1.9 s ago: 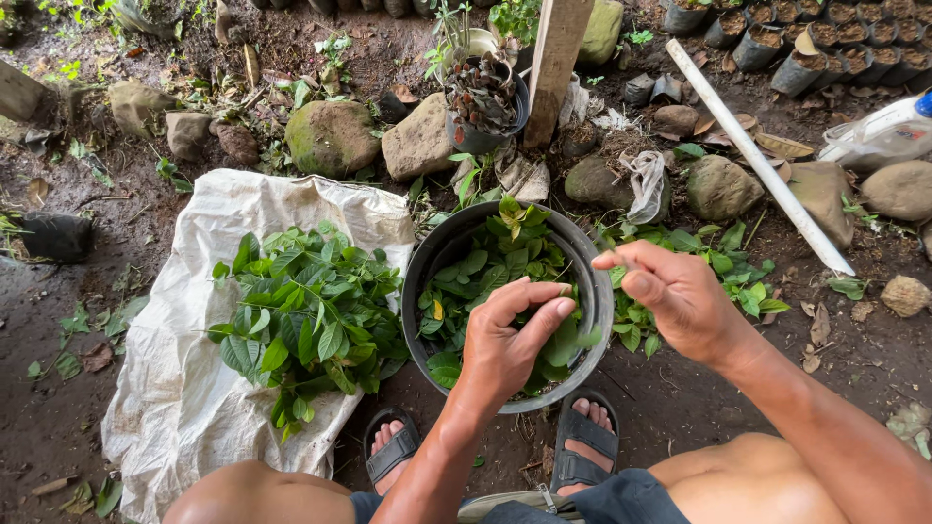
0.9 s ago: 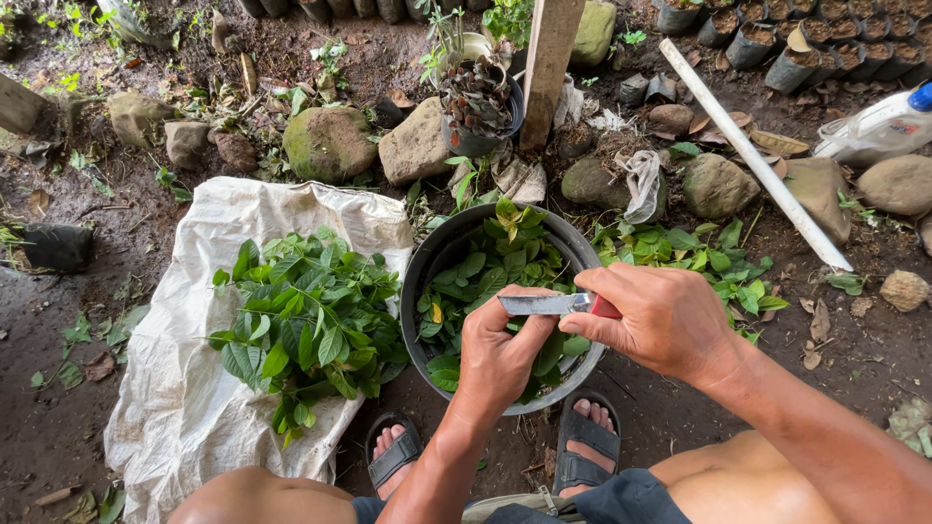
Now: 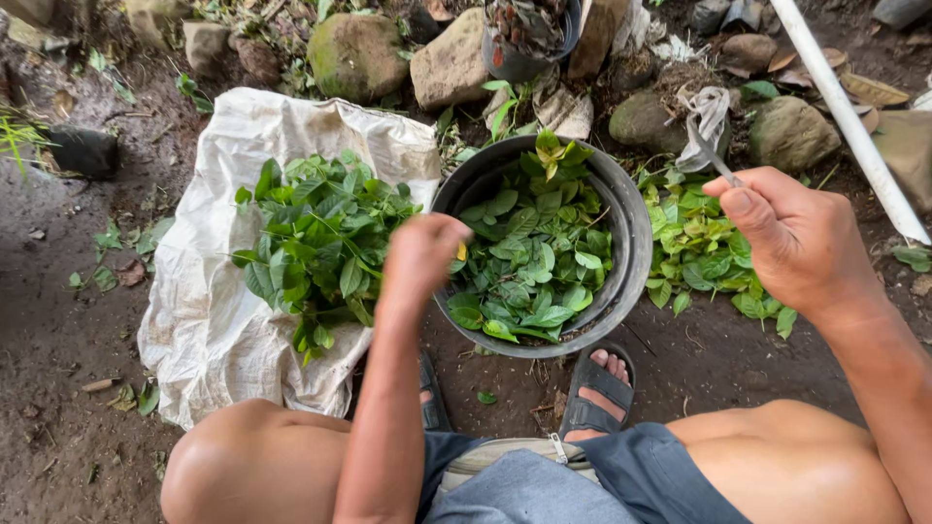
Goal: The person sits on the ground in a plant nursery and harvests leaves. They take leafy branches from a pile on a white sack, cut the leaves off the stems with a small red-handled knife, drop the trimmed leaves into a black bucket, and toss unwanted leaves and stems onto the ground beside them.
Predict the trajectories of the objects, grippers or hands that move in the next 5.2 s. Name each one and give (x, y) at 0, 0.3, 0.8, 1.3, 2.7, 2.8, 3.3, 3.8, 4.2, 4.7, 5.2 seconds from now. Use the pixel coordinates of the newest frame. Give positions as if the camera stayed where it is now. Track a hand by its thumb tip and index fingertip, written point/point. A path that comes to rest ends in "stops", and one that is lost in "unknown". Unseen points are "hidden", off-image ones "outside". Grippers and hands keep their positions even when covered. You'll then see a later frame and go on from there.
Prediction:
small red-handled knife: (724, 170) (707, 198) (624, 242) (613, 220) (657, 215) (632, 236) (610, 251) (685, 267) (582, 248) (614, 199) (826, 166)
green leafy sprig: hidden (521, 300) (542, 290) (555, 300) (549, 331) (561, 302) (575, 313) (509, 259) (523, 260) (534, 240) (329, 224)
left hand: (475, 216)/(470, 218) (536, 277)/(523, 277) (561, 260)/(556, 258) (567, 233)/(572, 224) (577, 250)/(589, 255) (582, 249)/(590, 250) (582, 255)/(588, 251) (459, 201)/(472, 196) (464, 204)/(474, 202) (473, 206)/(481, 198) (252, 190)/(199, 212)
right hand: (729, 200)/(719, 191) (712, 220)/(707, 209) (613, 268)/(611, 229) (585, 261)/(583, 260) (667, 234)/(655, 211) (641, 255)/(642, 231) (612, 271)/(628, 237) (640, 282)/(640, 265) (577, 268)/(612, 269) (594, 216)/(618, 226) (792, 192)/(799, 207)

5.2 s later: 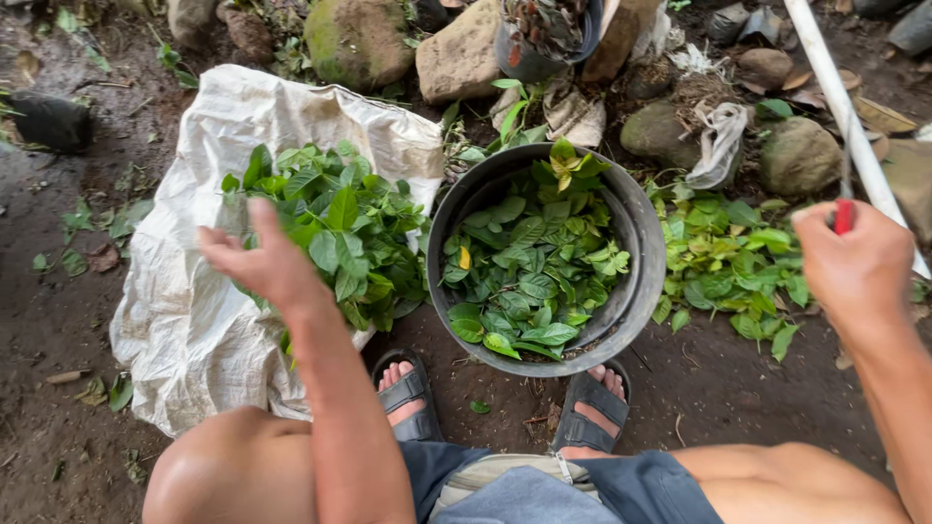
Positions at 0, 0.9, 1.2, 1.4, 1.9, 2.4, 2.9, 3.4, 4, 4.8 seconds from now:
small red-handled knife: (845, 196) (779, 207) (687, 252) (634, 235) (622, 217) (685, 203) (675, 195) (671, 188) (608, 260) (584, 276)
long green leafy branch: hidden (512, 237) (576, 221) (606, 276) (574, 268) (577, 257) (590, 314) (598, 298) (565, 331) (558, 361)
yellow leaf: (465, 258) (476, 236) (514, 194) (593, 222) (568, 268) (547, 309) stops
left hand: (246, 187)/(186, 209) (464, 242)/(463, 223) (502, 225)/(497, 193) (553, 235)/(547, 218) (567, 207)/(571, 191) (552, 198)/(571, 193) (572, 216)/(562, 190) (598, 283)/(593, 278) (575, 267)/(574, 263) (573, 286)/(581, 290)
right hand: (808, 220)/(812, 235) (730, 224)/(749, 199) (638, 272)/(639, 223) (594, 253)/(594, 224) (590, 246)/(582, 243) (633, 227)/(625, 205) (628, 230)/(624, 238) (625, 218)/(622, 221) (589, 288)/(588, 257) (592, 290)/(624, 289)

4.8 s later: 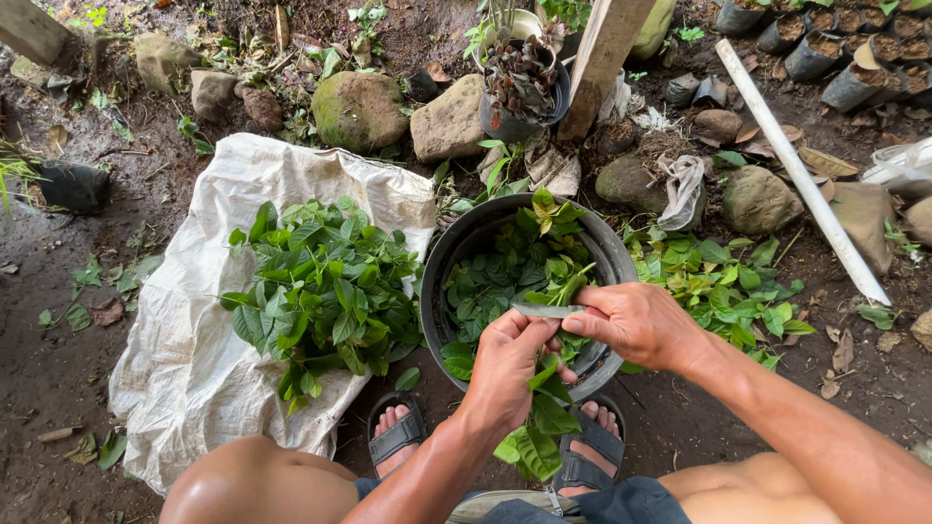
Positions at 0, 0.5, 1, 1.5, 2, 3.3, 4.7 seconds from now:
small red-handled knife: (565, 311) (599, 292) (581, 330) (594, 290) (671, 296) (618, 246) (628, 277)
long green leafy branch: (545, 393) (546, 382) (562, 438) (562, 432) (497, 325) (529, 265) hidden
left hand: (554, 320)/(562, 324) (552, 340)/(555, 338) (555, 331)/(560, 315) (568, 338)/(579, 339) (385, 237)/(393, 233) (414, 251)/(421, 244) (587, 285)/(599, 282)
right hand: (572, 324)/(603, 323) (607, 310)/(606, 315) (572, 360)/(585, 307) (599, 300)/(598, 290) (623, 299)/(628, 289) (603, 258)/(609, 266) (623, 302)/(636, 274)

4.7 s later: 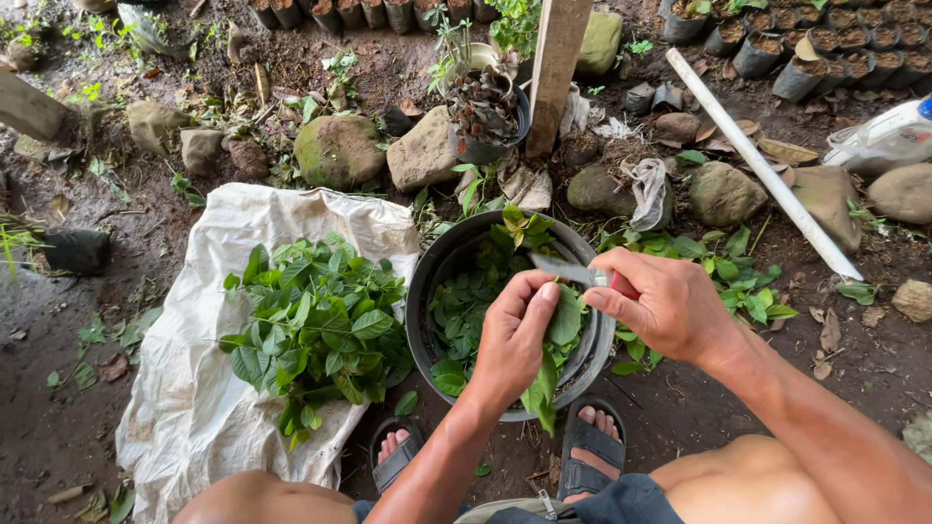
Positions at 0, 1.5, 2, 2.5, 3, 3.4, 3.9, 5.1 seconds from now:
small red-handled knife: (588, 277) (661, 245) (581, 311) (572, 316) (658, 248) (670, 265) (590, 293) (569, 302)
leafy branch with long leaves: (553, 349) (532, 366) (548, 370) (555, 414) (542, 385) (500, 298) (493, 299) (489, 292)
left hand: (553, 289)/(565, 284) (534, 307)/(531, 297) (545, 309)/(550, 295) (553, 321)/(561, 315) (484, 275)/(503, 278) (382, 248)/(394, 244) (372, 249)/(383, 244) (379, 253)/(389, 246)
right hand: (584, 299)/(597, 273) (670, 253)/(645, 258) (580, 332)/(590, 289) (572, 338)/(581, 292) (643, 261)/(618, 265) (621, 281)/(622, 277) (582, 319)/(584, 305) (553, 326)/(551, 319)

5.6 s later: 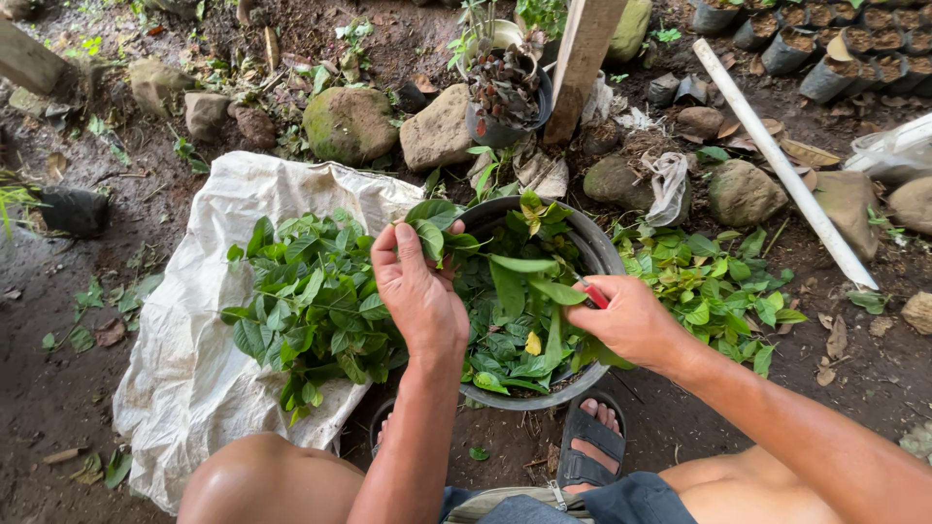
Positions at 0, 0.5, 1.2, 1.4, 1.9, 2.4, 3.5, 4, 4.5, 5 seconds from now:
small red-handled knife: (587, 288) (706, 259) (745, 251) (728, 249) (689, 259) (650, 262) (591, 306) (644, 266) (588, 302) (687, 278)
leafy branch with long leaves: (498, 269) (498, 248) (327, 267) (327, 267) hidden hidden hidden hidden hidden hidden
leafy branch with pale tip: hidden hidden (499, 330) (498, 330) (509, 268) (532, 329) (560, 411) (542, 413) (568, 373) (514, 304)
left hand: (400, 233)/(404, 228) (363, 250)/(373, 247) (485, 324)/(482, 321) (481, 319)/(482, 320) (462, 246)/(462, 249) (518, 264)/(524, 259) (568, 303)/(582, 306) (560, 305)/(574, 313) (564, 307)/(568, 297) (407, 245)/(421, 240)
right hand: (572, 314)/(569, 314) (672, 230)/(675, 242) (709, 264)/(731, 242) (696, 268)/(715, 245) (657, 273)/(665, 252) (621, 283)/(618, 258) (586, 329)/(600, 289) (652, 285)/(646, 265) (589, 324)/(612, 300) (637, 291)/(640, 290)

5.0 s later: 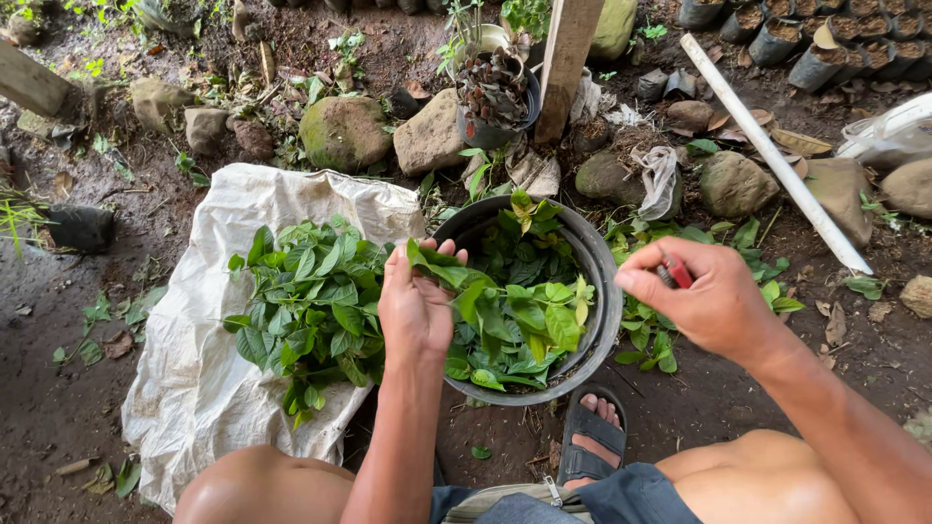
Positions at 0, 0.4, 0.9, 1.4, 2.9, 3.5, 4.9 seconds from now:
small red-handled knife: (673, 268) (563, 297) (553, 270) (547, 286) (557, 289) (613, 290) (747, 217)
leafy branch with pale tip: (507, 301) (494, 299) (485, 283) (487, 284) (474, 282) (483, 273) (325, 267)
left hand: (398, 247)/(412, 241) (406, 247)/(420, 240) (394, 245)/(408, 239) (393, 245)/(407, 238) (389, 250)/(405, 240) (384, 251)/(398, 243) (455, 273)/(457, 277)
right hand: (624, 282)/(628, 282) (571, 307)/(567, 291) (556, 291)/(581, 289) (549, 306)/(564, 300) (573, 300)/(572, 278) (612, 290)/(603, 269) (716, 244)/(746, 231)

